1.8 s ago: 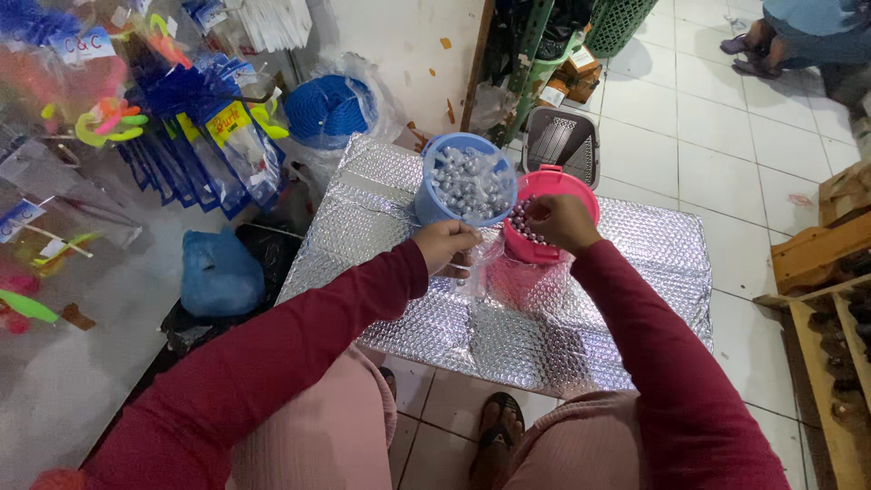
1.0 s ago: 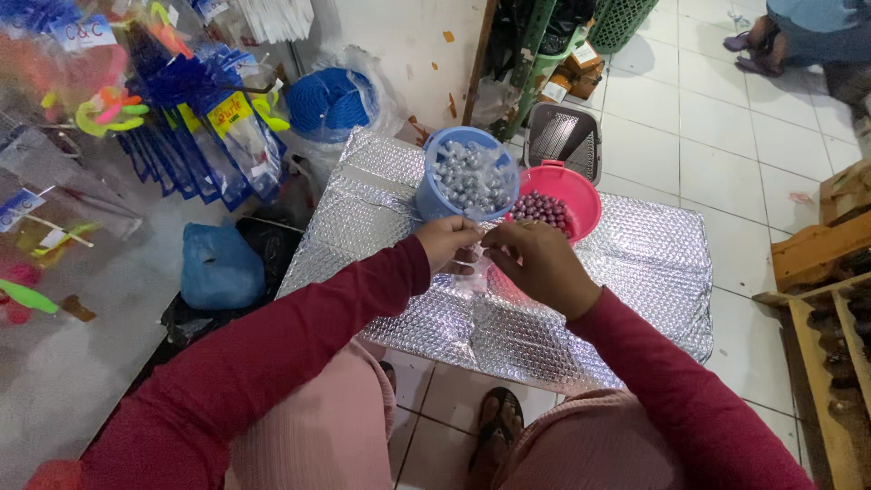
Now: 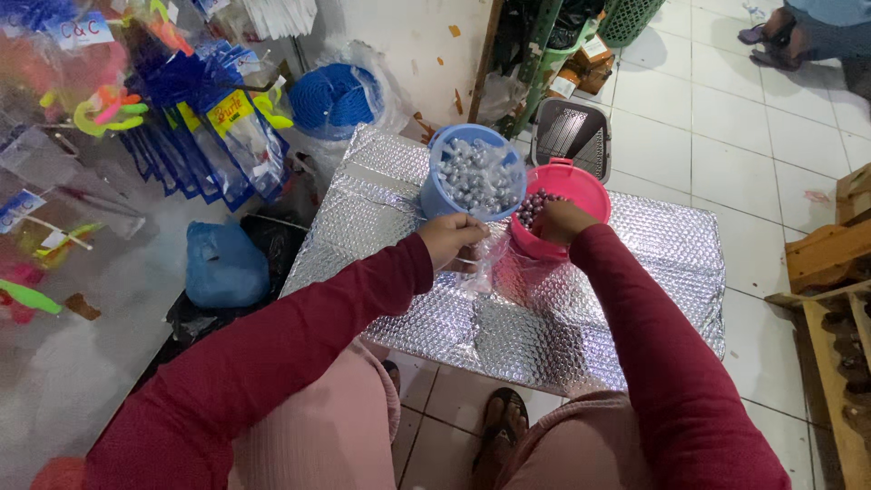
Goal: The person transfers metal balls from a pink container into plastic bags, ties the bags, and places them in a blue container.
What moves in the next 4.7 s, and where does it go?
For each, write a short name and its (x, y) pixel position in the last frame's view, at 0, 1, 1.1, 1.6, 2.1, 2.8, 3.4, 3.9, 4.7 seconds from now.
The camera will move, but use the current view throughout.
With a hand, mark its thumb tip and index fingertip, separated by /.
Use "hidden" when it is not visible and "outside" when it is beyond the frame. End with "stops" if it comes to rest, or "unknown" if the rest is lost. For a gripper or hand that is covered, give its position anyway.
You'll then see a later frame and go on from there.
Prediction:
right hand: (541, 233)/(540, 241) (497, 252)/(495, 232) (500, 244)/(498, 231) (540, 220)/(540, 215) (525, 220)/(534, 221) (542, 213)/(547, 205) (496, 251)/(491, 242) (541, 217)/(551, 212) (548, 226)/(557, 221)

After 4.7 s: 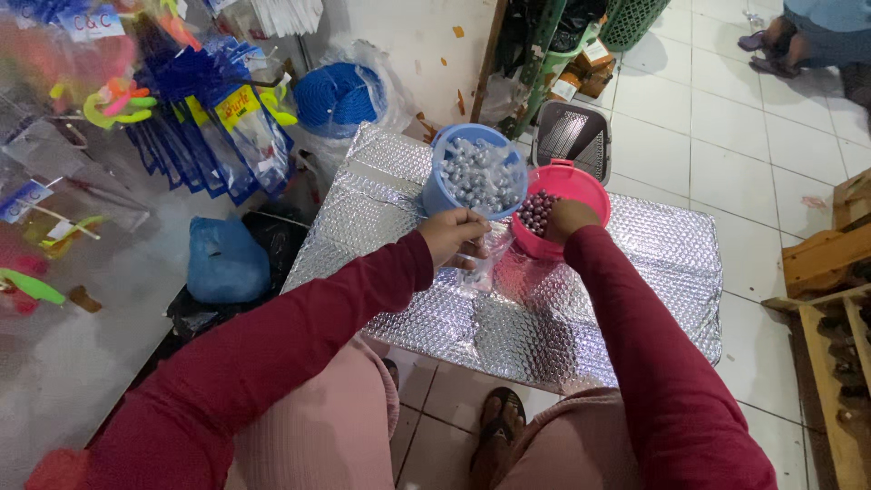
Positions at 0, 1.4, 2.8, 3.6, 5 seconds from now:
small clear plastic bag: (483, 256) (479, 263) (498, 277) (510, 266) (516, 270)
left hand: (489, 227)/(488, 228) (483, 229)/(483, 228) (501, 275)/(491, 293) (500, 248)/(489, 255) (514, 255)/(514, 249)
right hand: (546, 225)/(555, 222) (487, 264)/(506, 230) (517, 268)/(501, 250) (531, 281)/(518, 304) (507, 267)/(520, 269)

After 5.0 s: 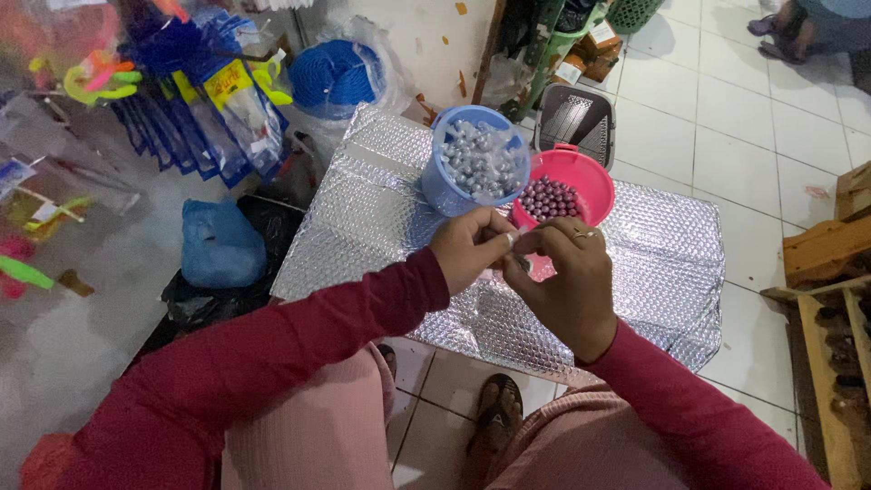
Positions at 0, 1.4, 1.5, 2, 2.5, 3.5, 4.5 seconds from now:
small clear plastic bag: (516, 255) (515, 220) (510, 197) hidden hidden hidden hidden
left hand: (514, 239)/(514, 233) (462, 173)/(464, 167) (461, 172)/(461, 165) (455, 172)/(455, 165) (467, 189)/(468, 180) (478, 242)/(471, 221) (463, 270)/(456, 246)
right hand: (507, 251)/(521, 253) (531, 199)/(533, 199) (524, 179)/(532, 177) (478, 218)/(483, 215) (469, 279)/(474, 279) (479, 274)/(474, 265) (474, 271)/(485, 261)

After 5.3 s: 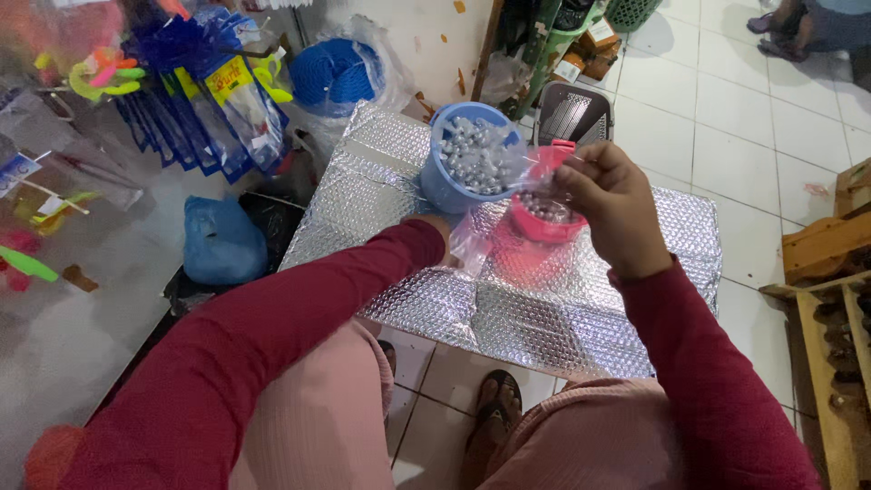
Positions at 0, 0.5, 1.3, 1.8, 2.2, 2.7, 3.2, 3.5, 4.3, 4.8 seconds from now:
small clear plastic bag: (536, 174) (536, 215) (534, 209) (515, 218) (504, 216) (475, 239) (478, 231) (477, 232) (469, 231) (468, 232)
left hand: (458, 259)/(447, 233) (537, 268)/(538, 169) (479, 175)/(477, 166) (507, 233)/(509, 225) (493, 195)/(496, 204) (484, 212)/(481, 207) (481, 206)/(482, 203) (481, 207)/(483, 206) (478, 202)/(477, 200) (476, 206)/(477, 201)
right hand: (559, 171)/(568, 160) (539, 210)/(557, 192) (564, 193)/(562, 217) (482, 253)/(512, 243) (523, 211)/(540, 209) (550, 180)/(552, 176) (517, 201)/(513, 193) (516, 201)/(514, 196) (539, 199)/(535, 191) (523, 209)/(519, 207)

